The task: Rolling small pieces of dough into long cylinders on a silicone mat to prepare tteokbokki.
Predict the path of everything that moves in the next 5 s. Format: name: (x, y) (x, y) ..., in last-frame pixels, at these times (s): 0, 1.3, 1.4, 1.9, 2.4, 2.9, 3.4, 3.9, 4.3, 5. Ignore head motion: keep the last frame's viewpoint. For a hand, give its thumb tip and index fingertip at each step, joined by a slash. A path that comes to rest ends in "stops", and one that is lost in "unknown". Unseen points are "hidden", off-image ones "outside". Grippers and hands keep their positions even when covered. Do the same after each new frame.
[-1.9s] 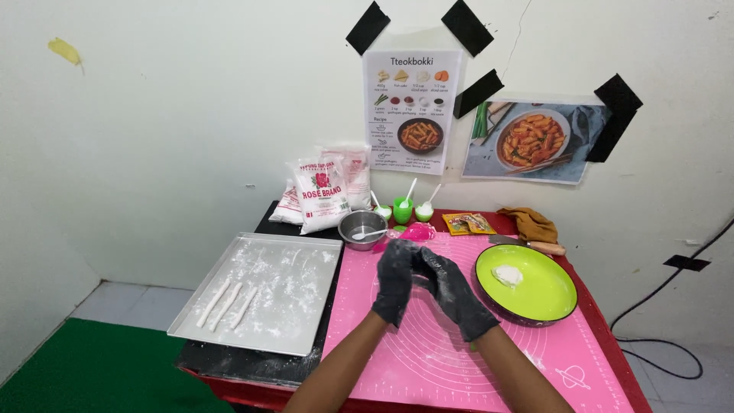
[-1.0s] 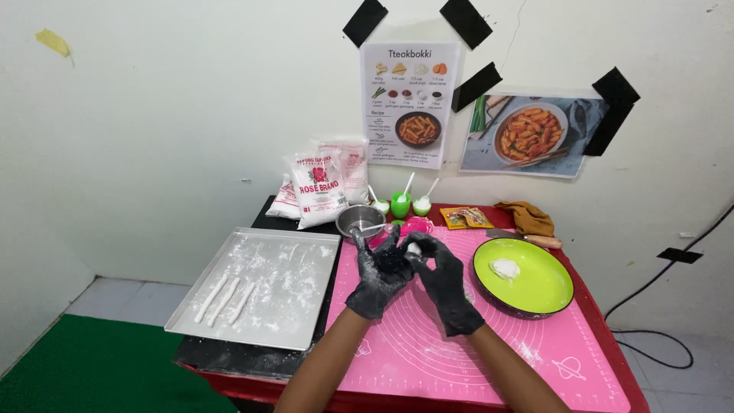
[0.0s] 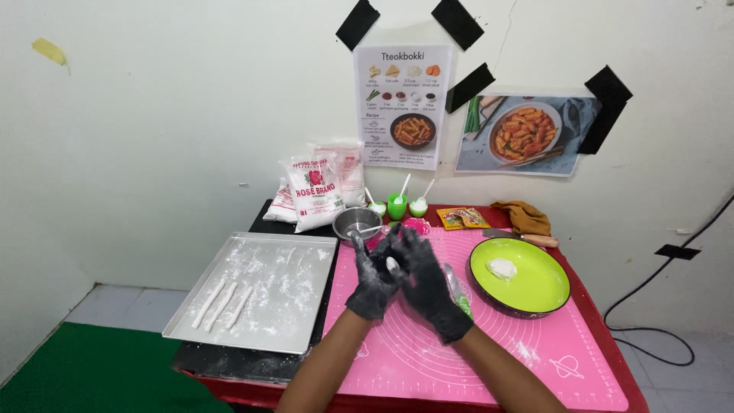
small white dough piece: (392, 265) hidden hidden hidden hidden hidden hidden (397, 247) (418, 236) hidden
left hand: (354, 231)/(399, 221) (386, 226)/(392, 237) (376, 222)/(394, 239) (361, 221)/(401, 218) (360, 223)/(395, 215) (426, 242)/(423, 229) (399, 229)/(399, 231) (368, 221)/(404, 223) (358, 224)/(394, 220) (428, 238)/(425, 224)
right hand: (393, 263)/(393, 236) (435, 232)/(422, 252) (437, 227)/(432, 245) (386, 244)/(388, 222) (442, 218)/(434, 246) (434, 227)/(417, 236) (406, 240)/(417, 252) (408, 241)/(404, 224) (412, 237)/(411, 228) (429, 236)/(420, 234)

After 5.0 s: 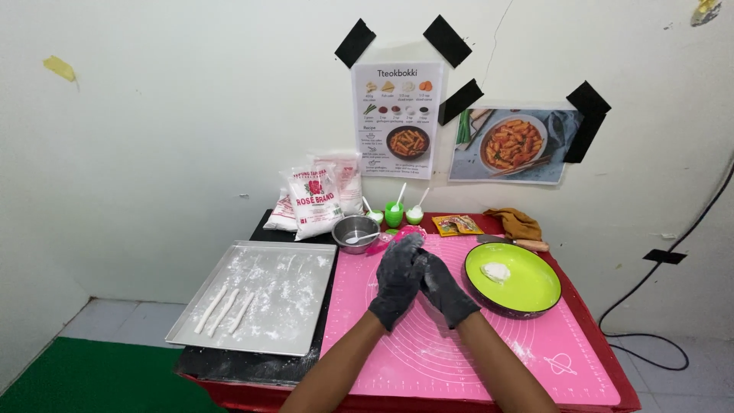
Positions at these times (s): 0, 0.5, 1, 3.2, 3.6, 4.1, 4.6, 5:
small white dough piece: hidden hidden (390, 259) hidden (407, 277) (410, 276) (413, 275) (416, 274)
left hand: (422, 249)/(419, 235) (386, 243)/(385, 230) (396, 238)/(401, 228) (389, 245)/(416, 235) (379, 246)/(410, 245) (363, 245)/(400, 241) (360, 242)/(396, 236) (367, 237)/(393, 235)
right hand: (423, 248)/(414, 246) (415, 246)/(409, 259) (431, 238)/(428, 226) (428, 265)/(429, 253) (416, 239)/(417, 225) (401, 269)/(397, 260) (432, 252)/(426, 272) (415, 269)/(409, 257)

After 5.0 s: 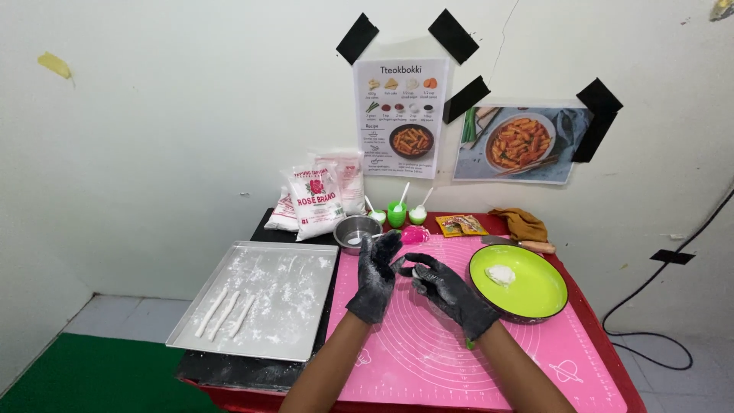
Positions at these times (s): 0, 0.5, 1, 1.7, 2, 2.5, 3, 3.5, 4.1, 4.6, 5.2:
small white dough piece: (415, 272) (419, 281) hidden hidden hidden hidden hidden (403, 291) hidden hidden hidden
left hand: (365, 234)/(392, 232) (400, 242)/(412, 245) (401, 319)/(404, 296) (408, 306)/(414, 282) (402, 325)/(415, 302) (395, 328)/(407, 316) (396, 358)/(403, 323) (396, 304)/(397, 270) (406, 293)/(415, 267) (397, 338)/(408, 306) (400, 305)/(409, 285)
right hand: (414, 268)/(408, 255) (410, 286)/(407, 276) (428, 305)/(427, 279) (410, 308)/(398, 294) (411, 325)/(402, 315) (414, 322)/(411, 319) (413, 348)/(403, 318) (412, 297)/(407, 269) (403, 297)/(398, 269) (423, 333)/(412, 311) (418, 303)/(409, 287)

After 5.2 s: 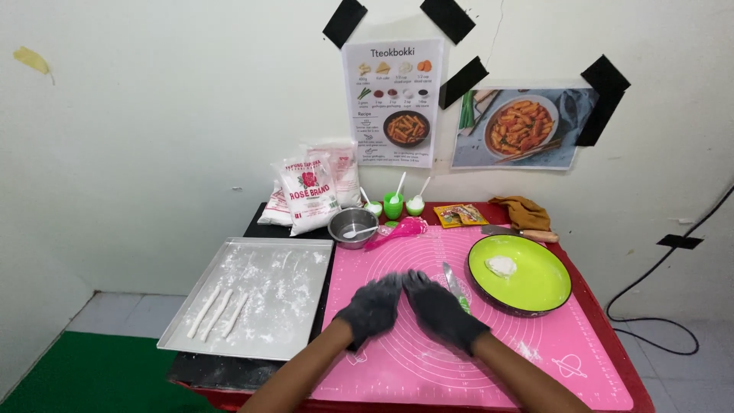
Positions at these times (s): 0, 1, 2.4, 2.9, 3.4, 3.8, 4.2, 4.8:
left hand: (396, 299)/(405, 277) (405, 323)/(412, 301) (399, 329)/(421, 301) (400, 327)/(420, 299) (401, 326)/(419, 299) (408, 302)/(423, 276) (412, 291)/(427, 266) (411, 281)/(423, 259)
right hand: (415, 295)/(405, 280) (410, 308)/(405, 281) (413, 321)/(409, 293) (411, 319)/(410, 298) (417, 317)/(413, 294) (409, 297)/(406, 293) (399, 293)/(402, 283) (403, 277)/(395, 263)

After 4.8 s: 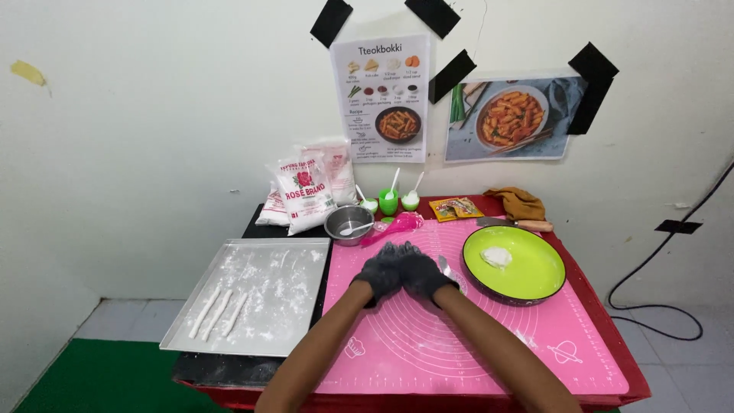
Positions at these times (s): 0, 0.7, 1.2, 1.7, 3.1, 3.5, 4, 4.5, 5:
left hand: (404, 276)/(415, 253) (403, 294)/(410, 272) (381, 322)/(395, 297) (405, 296)/(413, 277) (394, 315)/(401, 288) (398, 293)/(404, 268) (414, 266)/(419, 241) (405, 315)/(417, 294) (403, 341)/(403, 312)
right hand: (396, 272)/(389, 259) (398, 296)/(393, 273) (423, 307)/(409, 289) (400, 296)/(392, 286) (393, 311)/(388, 291) (389, 296)/(385, 274) (388, 289)/(384, 271) (395, 310)/(387, 289) (397, 324)/(393, 297)

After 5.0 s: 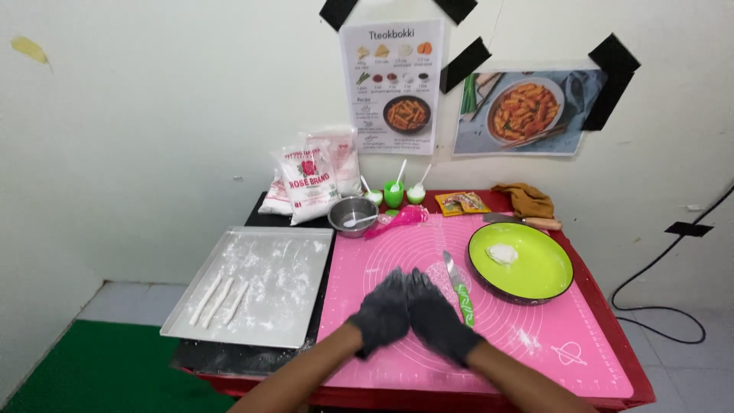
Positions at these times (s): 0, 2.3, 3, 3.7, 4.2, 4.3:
left hand: (408, 324)/(408, 296) (396, 307)/(399, 276) (393, 287)/(398, 261) (399, 290)/(404, 272) (407, 292)/(409, 269) (414, 284)/(415, 264)
right hand: (402, 308)/(399, 281) (412, 300)/(409, 281) (421, 284)/(411, 257) (412, 294)/(409, 275) (409, 288)/(407, 267) (403, 281)/(401, 265)

